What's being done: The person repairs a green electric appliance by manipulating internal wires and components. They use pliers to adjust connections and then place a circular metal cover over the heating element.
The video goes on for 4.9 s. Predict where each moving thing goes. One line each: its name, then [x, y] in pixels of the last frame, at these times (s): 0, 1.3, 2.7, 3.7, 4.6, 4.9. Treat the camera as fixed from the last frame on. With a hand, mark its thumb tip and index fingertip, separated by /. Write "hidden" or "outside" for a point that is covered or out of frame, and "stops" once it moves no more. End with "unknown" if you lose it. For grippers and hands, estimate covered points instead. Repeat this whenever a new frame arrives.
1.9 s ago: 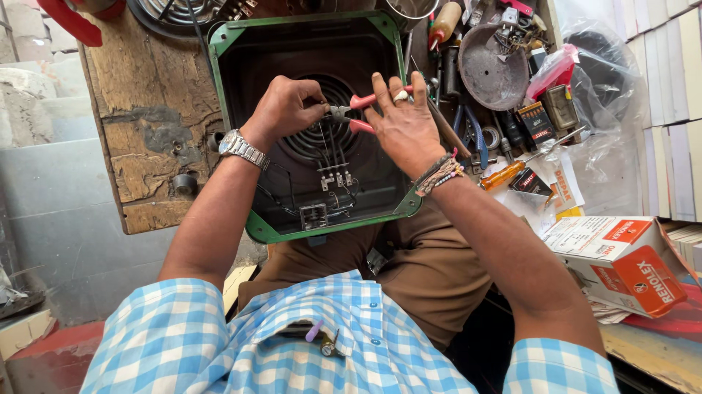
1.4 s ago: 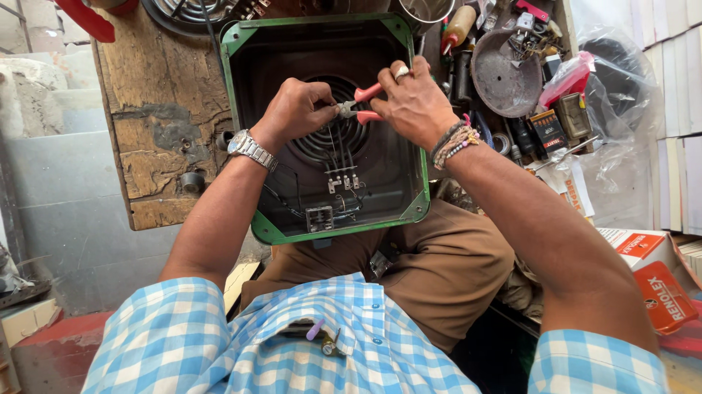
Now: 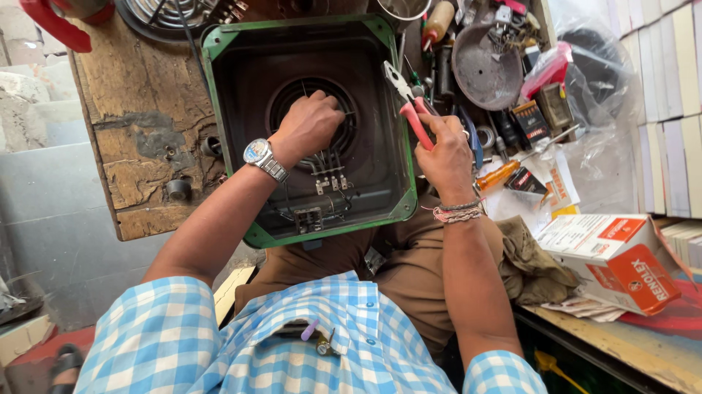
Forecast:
red-handled pliers: [410, 103] [375, 113] stops
thin metal wire: hidden [330, 98] [323, 100] [331, 104] [317, 98] [315, 101]
left hand: [326, 125]/[332, 124] [312, 88]/[303, 82] [324, 100]/[316, 94] [313, 94]/[309, 90] [332, 104]/[335, 94] [339, 110]/[338, 100]
right hand: [423, 143]/[420, 114] [336, 109]/[343, 84] [337, 121]/[345, 111] [345, 118]/[355, 95] [350, 110]/[356, 86] [346, 110]/[357, 88]

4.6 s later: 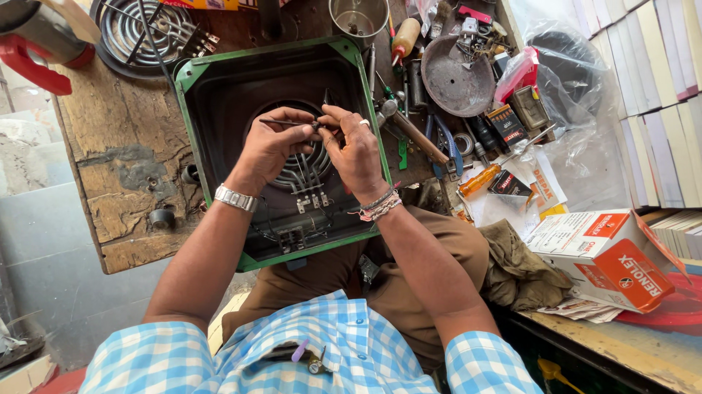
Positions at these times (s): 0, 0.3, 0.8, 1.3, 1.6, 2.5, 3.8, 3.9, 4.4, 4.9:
thin metal wire: [288, 121] [288, 125] [311, 135] [308, 136] [306, 136] hidden hidden [286, 128] [281, 118] hidden
left hand: [305, 126]/[308, 116] [312, 131]/[311, 121] [296, 134]/[296, 124] [282, 140]/[281, 130] [283, 143]/[282, 134] [284, 137]/[285, 126] [286, 105]/[287, 127] [284, 104]/[283, 117] [294, 140]/[275, 132] [290, 130]/[277, 135]
right hand: [322, 130]/[325, 107] [319, 131]/[326, 108] [321, 140]/[324, 113] [332, 134]/[335, 119] [333, 134]/[335, 122] [283, 135]/[281, 124] [295, 137]/[294, 133] [295, 135]/[290, 132] [295, 134]/[287, 131] [299, 138]/[292, 127]

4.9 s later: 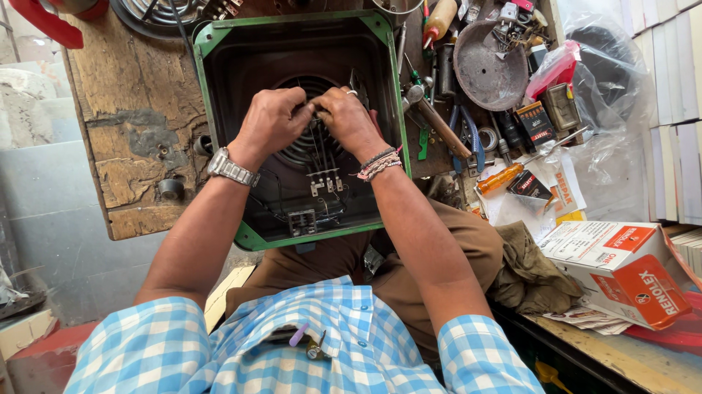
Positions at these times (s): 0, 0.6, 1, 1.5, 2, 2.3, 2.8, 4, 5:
red-handled pliers: [366, 109] [366, 109] [366, 109] [366, 109] [366, 109] [366, 109] [367, 115] [348, 104] [352, 116]
left hand: [311, 107]/[297, 110] [313, 108]/[305, 107] [314, 107]/[305, 106] [312, 105]/[303, 104] [311, 106]/[303, 102] [310, 107]/[304, 104] [315, 105]/[307, 102] [318, 106]/[309, 106] [320, 110]/[312, 107]
right hand: [318, 116]/[312, 104] [327, 118]/[316, 120] [325, 118]/[310, 108] [307, 120]/[314, 111] [302, 121]/[301, 88] [301, 126]/[304, 93] [361, 154]/[374, 139] [379, 105]/[364, 96] [381, 123]/[373, 105]

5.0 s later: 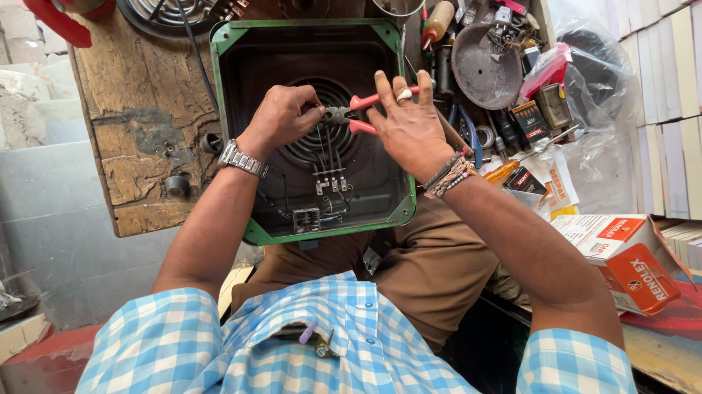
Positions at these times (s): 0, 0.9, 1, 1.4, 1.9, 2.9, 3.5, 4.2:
red-handled pliers: [359, 114] [354, 107] [353, 106] [354, 139] [359, 113] [360, 122] [359, 111] [358, 124]
right hand: [382, 123]/[374, 106] [377, 115]/[368, 99] [375, 110]/[364, 96] [367, 156]/[379, 149] [378, 122]/[373, 106] [379, 129]/[381, 111] [383, 115]/[374, 102] [368, 134]/[387, 128]

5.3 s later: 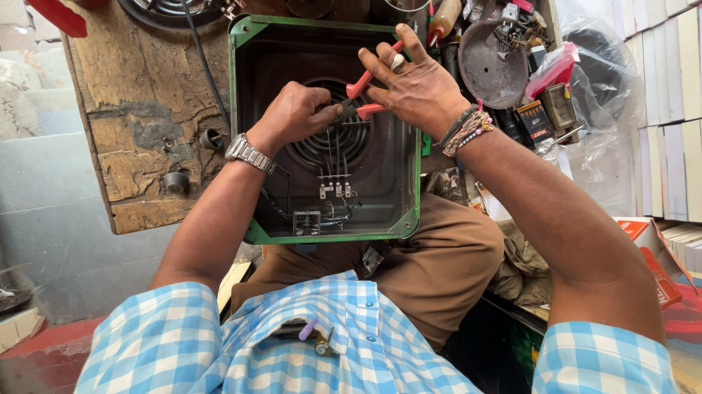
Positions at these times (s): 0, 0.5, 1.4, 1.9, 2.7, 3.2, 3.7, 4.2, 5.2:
red-handled pliers: [362, 100] [360, 97] [371, 111] [365, 106] [363, 119] [350, 141] [373, 114] [364, 110] [374, 123]
right hand: [391, 96]/[376, 85] [380, 100]/[379, 84] [393, 117]/[385, 97] [392, 107]/[379, 94] [367, 136]/[388, 119] [359, 159]/[382, 151] [398, 124]/[392, 102] [378, 120]/[379, 99] [392, 131]/[395, 120]

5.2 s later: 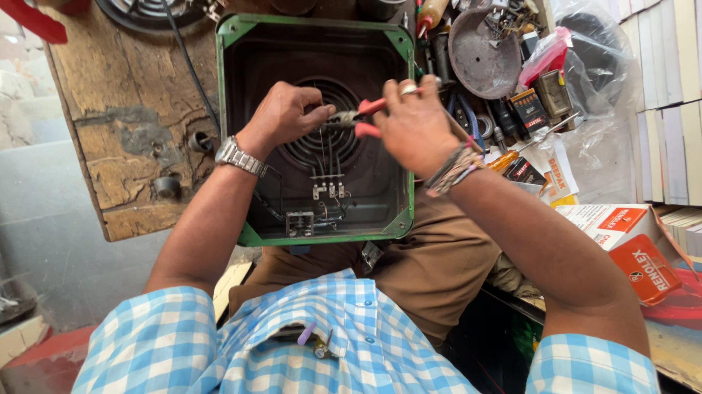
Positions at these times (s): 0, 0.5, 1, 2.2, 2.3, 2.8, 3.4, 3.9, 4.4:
red-handled pliers: [364, 118] [354, 85] [340, 90] [340, 92] [344, 79] [505, 112] [504, 116] stops
green square electric stove: [316, 129] [316, 129] [316, 129] [316, 129] [316, 129] [316, 129] [316, 132] [315, 129] [309, 116]
left hand: [333, 109]/[315, 114] [330, 114]/[316, 111] [332, 115]/[321, 110] [331, 117]/[323, 110] [335, 117]/[319, 112] [306, 110]/[308, 103] [292, 95]/[291, 69] [279, 85]/[280, 68] [270, 77]/[274, 62]
right hand: [384, 126]/[387, 114] [395, 87]/[355, 72] [375, 68]/[337, 77] [369, 76]/[339, 83] [390, 74]/[344, 71] [485, 139]/[513, 103] [489, 124]/[506, 114] [396, 141]/[411, 109] [413, 88]/[429, 71]

